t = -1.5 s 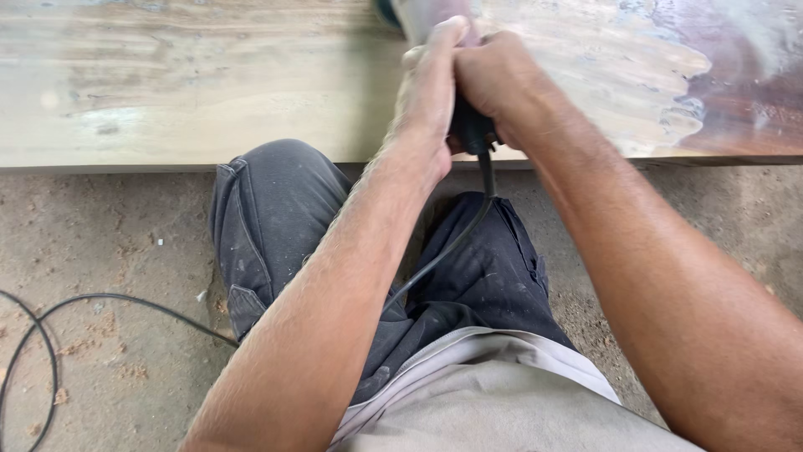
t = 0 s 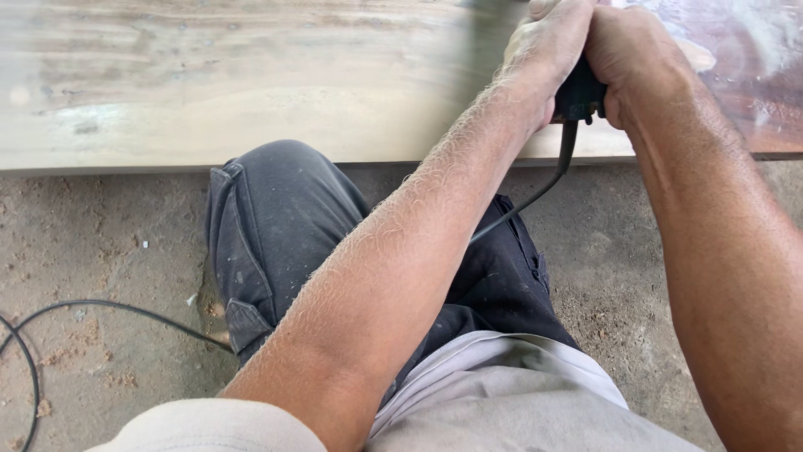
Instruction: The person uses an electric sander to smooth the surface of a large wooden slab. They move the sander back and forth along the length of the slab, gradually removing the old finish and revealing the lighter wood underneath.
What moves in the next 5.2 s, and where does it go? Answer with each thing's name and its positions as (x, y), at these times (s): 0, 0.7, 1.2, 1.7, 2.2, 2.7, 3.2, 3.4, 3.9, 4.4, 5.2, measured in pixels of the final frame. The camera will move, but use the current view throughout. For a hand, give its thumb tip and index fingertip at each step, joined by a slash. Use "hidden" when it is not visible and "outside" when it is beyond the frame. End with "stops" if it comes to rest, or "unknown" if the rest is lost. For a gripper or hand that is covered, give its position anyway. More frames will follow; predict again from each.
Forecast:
corded electric sander: (582, 68) (481, 78) (669, 92) (558, 82) (468, 96) (526, 87) (448, 78) (566, 85) (608, 90) (544, 72) (504, 90)
left hand: outside/(572, 25) (478, 0)/(494, 32) (712, 31)/(673, 56) (564, 9)/(560, 42) (465, 22)/(483, 44) (520, 16)/(519, 47) (462, 4)/(463, 28) (588, 9)/(566, 32) (634, 27)/(602, 48) outside/(532, 30) (514, 21)/(510, 43)
right hand: (577, 12)/(570, 45) (458, 28)/(463, 52) (674, 42)/(661, 69) (552, 37)/(546, 64) (436, 50)/(440, 68) (508, 32)/(499, 64) (417, 18)/(413, 57) (550, 28)/(538, 53) (607, 39)/(600, 74) (515, 19)/(524, 59) (473, 28)/(467, 51)

